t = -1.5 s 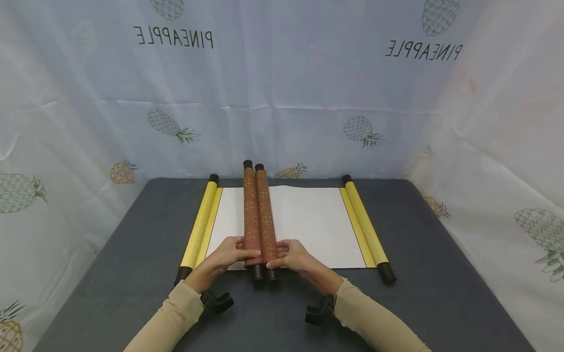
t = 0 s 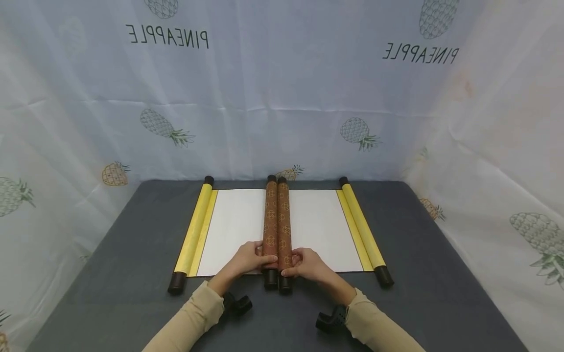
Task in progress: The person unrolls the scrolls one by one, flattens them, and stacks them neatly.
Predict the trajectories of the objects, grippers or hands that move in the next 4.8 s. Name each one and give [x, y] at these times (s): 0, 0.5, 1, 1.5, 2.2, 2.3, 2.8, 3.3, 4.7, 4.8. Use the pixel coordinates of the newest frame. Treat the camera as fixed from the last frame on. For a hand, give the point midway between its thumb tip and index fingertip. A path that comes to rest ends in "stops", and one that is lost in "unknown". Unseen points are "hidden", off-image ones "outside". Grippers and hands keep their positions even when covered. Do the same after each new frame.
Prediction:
left hand: [271, 254] [268, 243] [268, 246] [266, 247] [262, 248] [261, 247] [258, 249] [255, 247] [244, 247] [242, 247]
right hand: [285, 267] [285, 248] [281, 245] [281, 246] [285, 246] [286, 246] [288, 246] [286, 248] [293, 250] [293, 250]

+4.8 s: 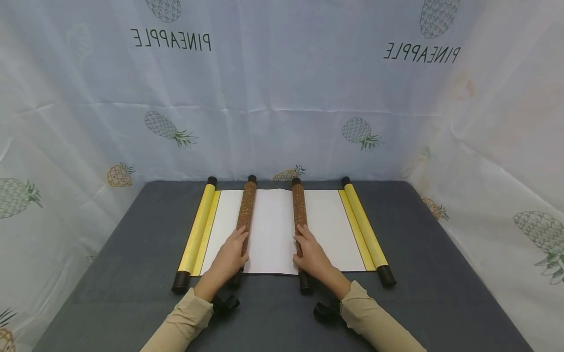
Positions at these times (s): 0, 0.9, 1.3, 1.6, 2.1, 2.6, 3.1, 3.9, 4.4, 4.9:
left hand: [245, 246] [244, 250] [242, 250] [241, 249] [238, 248] [236, 247] [235, 248] [230, 246] stops
right hand: [295, 249] [299, 249] [301, 249] [303, 249] [303, 246] [303, 247] [306, 248] [309, 246] stops

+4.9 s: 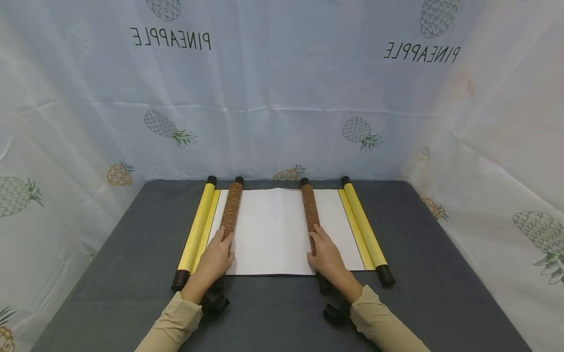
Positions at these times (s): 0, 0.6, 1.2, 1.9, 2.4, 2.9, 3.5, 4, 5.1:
left hand: [229, 246] [225, 246] [224, 246] [220, 245] [220, 245] [219, 246] [215, 246] [211, 244] [210, 243]
right hand: [310, 247] [313, 245] [315, 244] [316, 243] [317, 243] [318, 244] [321, 243] stops

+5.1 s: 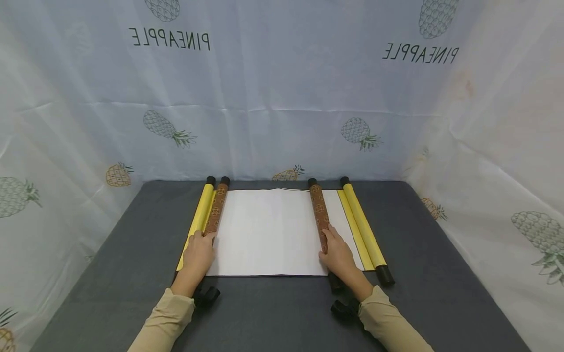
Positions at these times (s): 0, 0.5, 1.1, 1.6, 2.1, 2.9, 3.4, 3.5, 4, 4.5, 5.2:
right hand: [324, 244] [327, 242] [330, 241] [330, 244] [334, 242] [337, 243] [341, 243] [342, 243] [344, 241] [346, 240] [349, 241]

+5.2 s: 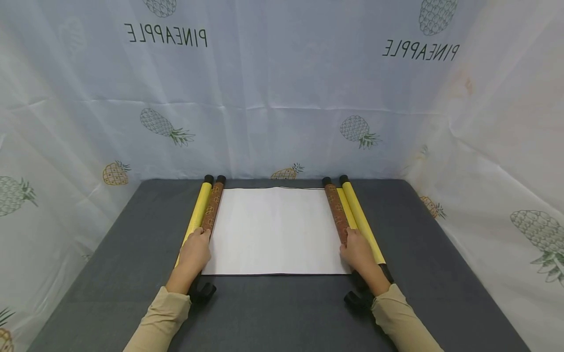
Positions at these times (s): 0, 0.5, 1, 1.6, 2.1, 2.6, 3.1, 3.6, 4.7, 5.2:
left hand: [203, 242] [203, 242] [203, 242] [203, 242] [204, 243] [207, 243] [203, 241] [200, 241] [189, 237] [186, 239]

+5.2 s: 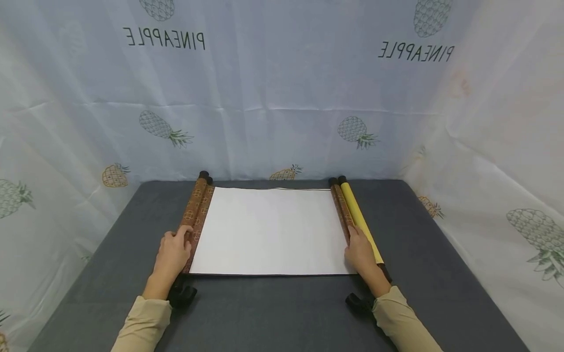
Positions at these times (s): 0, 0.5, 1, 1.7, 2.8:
left hand: [184, 240] [173, 239] stops

